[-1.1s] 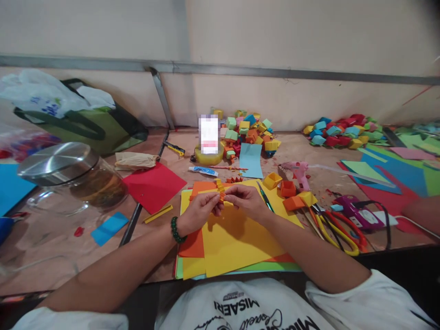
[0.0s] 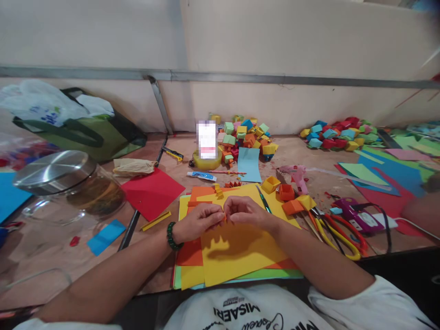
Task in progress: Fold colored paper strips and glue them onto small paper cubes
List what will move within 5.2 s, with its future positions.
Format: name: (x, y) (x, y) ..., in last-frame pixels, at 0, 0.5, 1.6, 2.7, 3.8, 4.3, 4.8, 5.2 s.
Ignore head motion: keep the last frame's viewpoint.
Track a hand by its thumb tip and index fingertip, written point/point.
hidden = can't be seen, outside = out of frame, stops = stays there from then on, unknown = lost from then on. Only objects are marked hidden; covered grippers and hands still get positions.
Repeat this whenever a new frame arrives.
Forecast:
orange pleated paper strip: (225, 216) (224, 210) (221, 201) (220, 202) (225, 203) (223, 212) (223, 200) (222, 205)
left hand: (229, 215)/(220, 228) (228, 210)/(224, 219) (226, 205)/(224, 205) (226, 209)/(223, 212) (229, 206)/(224, 212) (229, 206)/(220, 217) (228, 206)/(224, 207) (229, 209)/(227, 211)
right hand: (227, 220)/(228, 218) (224, 208)/(231, 210) (227, 198)/(229, 206) (222, 214)/(222, 215) (224, 206)/(220, 193) (222, 209)/(220, 197) (224, 201)/(224, 202) (220, 205)/(222, 204)

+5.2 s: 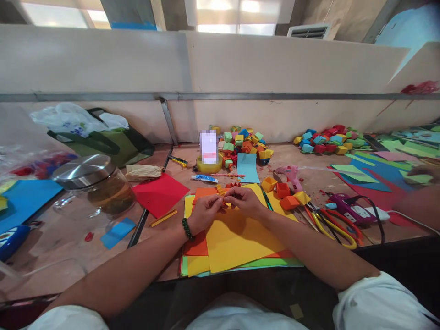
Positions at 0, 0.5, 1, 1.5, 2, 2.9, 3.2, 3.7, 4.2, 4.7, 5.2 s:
left hand: (230, 200)/(229, 205) (229, 201)/(227, 201) (226, 197)/(224, 195) (222, 198)/(220, 197) (226, 201)/(224, 195) (227, 199)/(225, 198) (229, 204)/(226, 200) (225, 203)/(222, 201) (221, 192)/(219, 190) (213, 192)/(213, 193) (213, 207)/(206, 202)
right hand: (222, 199)/(224, 200) (225, 196)/(225, 198) (225, 199)/(226, 199) (227, 196)/(224, 194) (225, 198)/(224, 197) (226, 193)/(225, 193) (227, 191)/(229, 198) (224, 198)/(220, 194) (231, 202)/(231, 203) (230, 194)/(228, 194) (235, 201)/(232, 201)

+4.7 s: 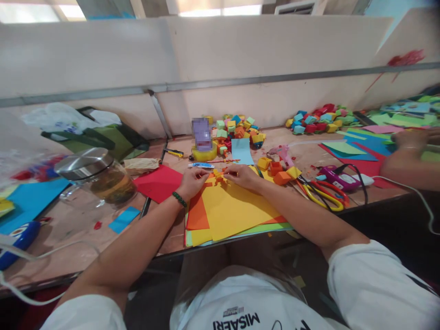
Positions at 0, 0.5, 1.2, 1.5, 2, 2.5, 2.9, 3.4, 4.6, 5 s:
orange paper strip: hidden (207, 185) (206, 172) (209, 169) (210, 170) stops
left hand: (209, 175)/(209, 177) (211, 189)/(203, 185) (212, 168)/(208, 172) (216, 174)/(211, 175) stops
right hand: (225, 176)/(224, 177) (232, 183)/(229, 183) (213, 180)/(211, 183) (216, 179)/(211, 182) (213, 177)/(213, 178) (214, 175)/(215, 179) (212, 177)/(219, 179) (213, 176)/(220, 180) (212, 174)/(216, 178) (212, 174)/(216, 176)

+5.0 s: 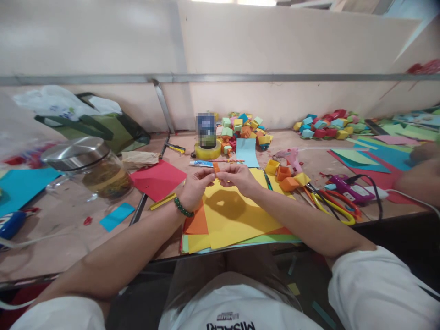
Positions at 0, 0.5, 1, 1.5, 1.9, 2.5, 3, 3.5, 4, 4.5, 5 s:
left hand: (219, 174)/(216, 174) (220, 174)/(217, 174) (221, 172)/(215, 174) (221, 173)/(215, 174) (222, 174)/(218, 171) (227, 181)/(223, 185) (226, 180)/(224, 185) (222, 179)/(221, 184) (220, 177)/(219, 183) (223, 179)/(226, 174) (221, 174)/(221, 174)
right hand: (215, 175)/(219, 177) (215, 180)/(221, 179) (213, 178)/(218, 177) (213, 179)/(219, 183) (217, 173)/(222, 178) (218, 174)/(224, 179) (219, 177)/(222, 180) (221, 176)/(217, 179) (222, 176)/(217, 176) (222, 168)/(224, 174) (219, 174)/(226, 172)

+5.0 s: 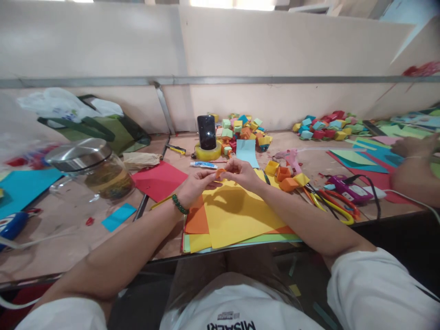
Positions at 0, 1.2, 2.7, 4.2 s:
right hand: (220, 174)/(226, 172) (217, 184)/(220, 181) (216, 176)/(220, 176) (219, 174)/(223, 176)

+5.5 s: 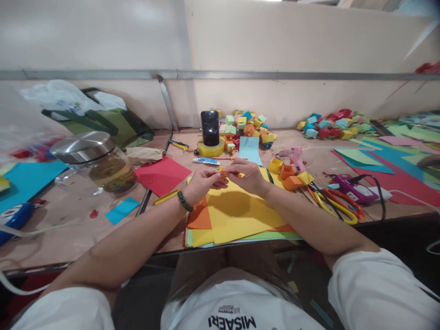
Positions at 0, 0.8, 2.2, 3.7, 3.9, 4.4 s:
left hand: (229, 174)/(226, 177) (223, 178)/(226, 158) (226, 170)/(220, 177) (228, 170)/(225, 177) stops

